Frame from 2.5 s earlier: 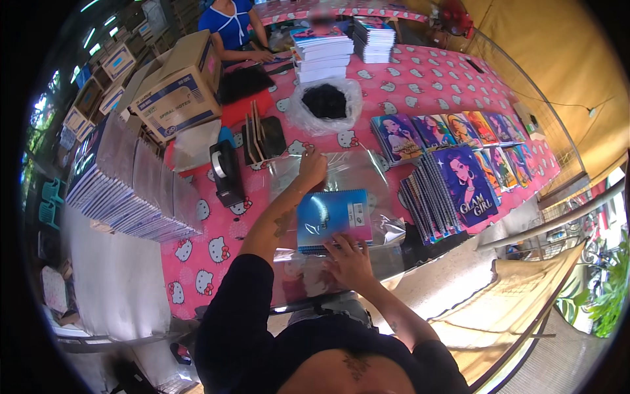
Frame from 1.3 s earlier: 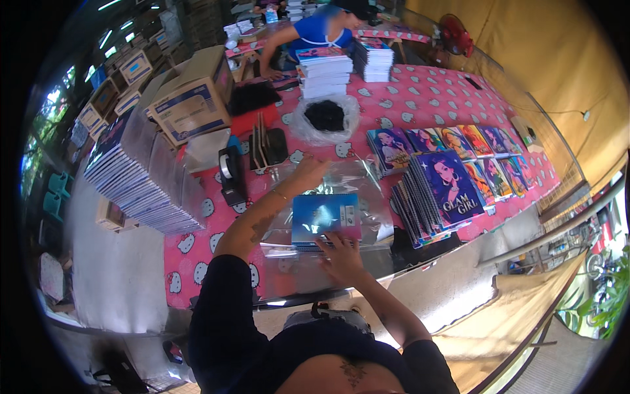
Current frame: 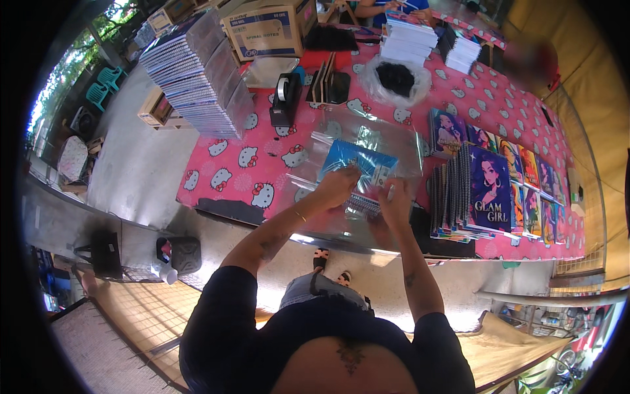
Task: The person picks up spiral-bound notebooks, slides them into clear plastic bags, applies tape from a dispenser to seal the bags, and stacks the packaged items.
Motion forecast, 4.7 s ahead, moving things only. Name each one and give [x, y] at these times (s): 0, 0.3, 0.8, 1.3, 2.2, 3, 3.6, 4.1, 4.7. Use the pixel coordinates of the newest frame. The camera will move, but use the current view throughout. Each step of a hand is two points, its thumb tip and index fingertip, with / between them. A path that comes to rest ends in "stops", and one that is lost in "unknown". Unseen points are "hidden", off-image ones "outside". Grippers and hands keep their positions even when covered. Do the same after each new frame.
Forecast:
bundle of spiral notebooks: [357, 174] [355, 171] [357, 173] [358, 172] [354, 171] [341, 153] [337, 154] [352, 163] [354, 163]
clear plastic wrapper: [356, 172] [355, 170] [355, 172] [357, 172] [354, 171] [341, 142] [330, 142] [353, 153] [355, 151]
left hand: [352, 183]/[359, 173] [350, 187]/[357, 173] [276, 108]/[275, 109] [280, 131]/[278, 136] [366, 206]/[365, 194] [279, 108]/[278, 109] [300, 115]/[308, 111] [346, 125]/[351, 121] [345, 129]/[346, 117]
right hand: [369, 196]/[378, 177] [357, 204]/[362, 182] [361, 208]/[365, 189] [361, 209]/[365, 190] [371, 155]/[377, 147] [352, 153]/[351, 125] [322, 142]/[329, 118] [378, 171]/[382, 143] [372, 123]/[374, 119]

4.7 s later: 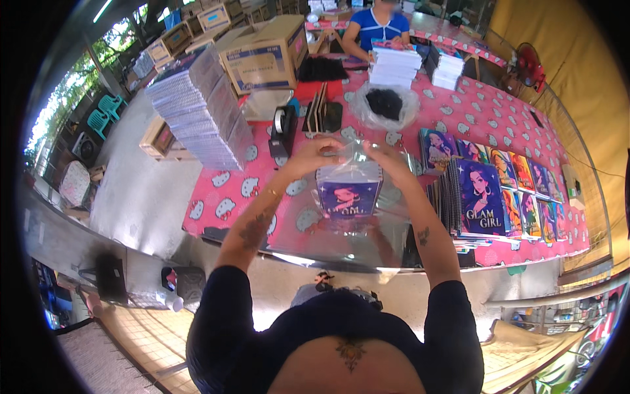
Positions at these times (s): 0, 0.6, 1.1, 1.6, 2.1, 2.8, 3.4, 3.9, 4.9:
bundle of spiral notebooks: [348, 188] [346, 191] [348, 191] [340, 192] [347, 192] [344, 193] [355, 190] [347, 197] [327, 193]
clear plastic wrapper: [348, 177] [346, 183] [349, 184] [340, 186] [347, 185] [345, 187] [356, 185] [346, 184] [321, 185]
left hand: [338, 157]/[338, 146] [335, 189]/[339, 164] [337, 172]/[336, 153] [284, 137]/[276, 136] [270, 153]/[272, 154] [344, 173]/[345, 179] [361, 196]/[350, 157] [324, 173]/[320, 158] [268, 152]/[266, 150]
right hand: [362, 149]/[364, 145] [358, 191]/[357, 164] [357, 176]/[360, 163] [357, 170]/[359, 164] [360, 169]/[362, 164] [357, 168]/[361, 156] [343, 211]/[314, 206] [374, 179]/[373, 172] [313, 185]/[317, 161]

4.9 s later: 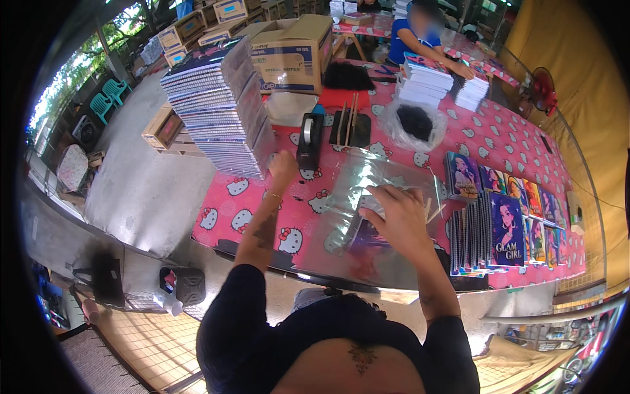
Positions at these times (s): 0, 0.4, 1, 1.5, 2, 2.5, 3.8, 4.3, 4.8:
bundle of spiral notebooks: [382, 223] [384, 222] [382, 220] [387, 219] [385, 223] [383, 229] [384, 222] [377, 223] [387, 205]
clear plastic wrapper: [376, 213] [378, 210] [384, 208] [387, 204] [386, 214] [384, 221] [382, 216] [377, 216] [387, 203]
left hand: [297, 158]/[295, 155] [370, 185]/[377, 180] [398, 201]/[404, 191] [396, 193]/[400, 174] [386, 205]/[391, 195] [388, 217]/[390, 204] [295, 167]/[291, 170] [375, 207]/[375, 205] [360, 221]/[350, 188]
right hand: [367, 212]/[375, 188] [368, 218]/[376, 190] [397, 238]/[393, 212] [402, 181]/[405, 167] [410, 218]/[409, 200] [409, 224]/[410, 214] [404, 203]/[404, 189] [399, 202]/[402, 182] [407, 214]/[414, 193]

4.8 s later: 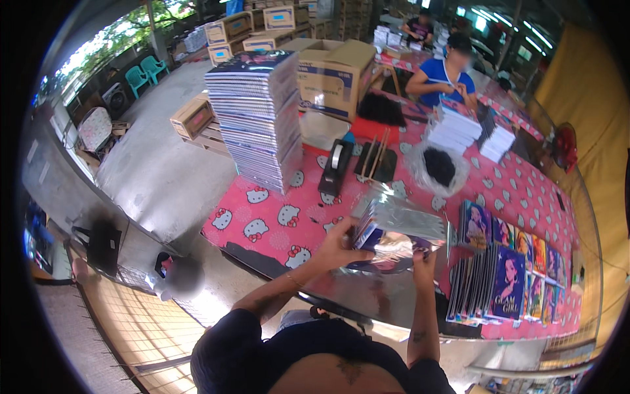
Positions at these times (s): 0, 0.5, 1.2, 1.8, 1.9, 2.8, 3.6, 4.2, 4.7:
bundle of spiral notebooks: [394, 241] [252, 55] stops
clear plastic wrapper: [394, 239] [254, 55] stops
bundle of spiral notebooks: [507, 283] [507, 283] [504, 285] [502, 274] [510, 276] [282, 222] [273, 224] [332, 238] [391, 258]
left hand: [366, 254]/[362, 220] [244, 45]/[204, 57] [356, 100]/[347, 88] [482, 277]/[482, 268] [481, 286]/[484, 269] [268, 240]/[258, 213] [291, 241]/[282, 192] [320, 230]/[317, 217] [385, 248]/[362, 243]
right hand: [411, 253]/[421, 233] [516, 267]/[535, 253] [522, 289]/[516, 290] [521, 278]/[525, 266] [530, 280]/[529, 263] [288, 233]/[303, 201] [285, 236]/[300, 209] [369, 264]/[366, 252] [416, 268]/[410, 274]

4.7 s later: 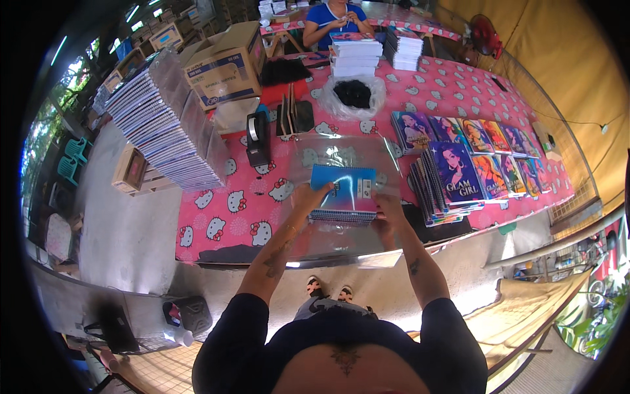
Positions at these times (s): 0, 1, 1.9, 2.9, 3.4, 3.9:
left hand: [333, 186]/[313, 193] [305, 218]/[302, 213] [280, 186]/[283, 182] [344, 149]/[345, 146] [343, 150]/[345, 144] [349, 192]/[351, 185]
right hand: [373, 192]/[372, 200] [369, 231]/[370, 220] [329, 230]/[329, 210] stops

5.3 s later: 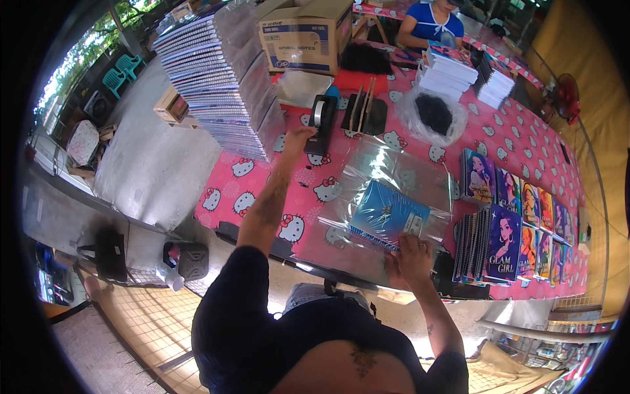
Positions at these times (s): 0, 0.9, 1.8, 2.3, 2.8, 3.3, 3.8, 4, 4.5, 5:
bundle of spiral notebooks: [390, 216] [386, 216] [389, 207] [380, 201] [371, 201] [379, 200] [384, 202] [381, 205] [383, 203] [386, 203]
clear plastic wrapper: [388, 214] [387, 215] [391, 194] [377, 187] [368, 186] [379, 186] [387, 191] [385, 192] [385, 185] [387, 191]
strip of clear tape: hidden hidden hidden hidden [323, 140] [358, 146] [384, 163] hidden hidden hidden
left hand: [309, 132]/[309, 137] [391, 230]/[375, 222] [358, 169]/[368, 146] [313, 134]/[312, 136] [316, 144]/[315, 141] [370, 160]/[376, 154] [393, 172]/[400, 167] [397, 179]/[404, 161] [390, 153]/[385, 148] [373, 183]/[375, 149]
right hand: [394, 255]/[401, 235] [390, 249]/[399, 233] [425, 201]/[428, 178] [381, 186]/[388, 165] [369, 183]/[380, 161] [393, 203]/[398, 185] [397, 218]/[395, 190] [396, 215]/[392, 194] [388, 152]/[384, 139] [403, 188]/[390, 164]

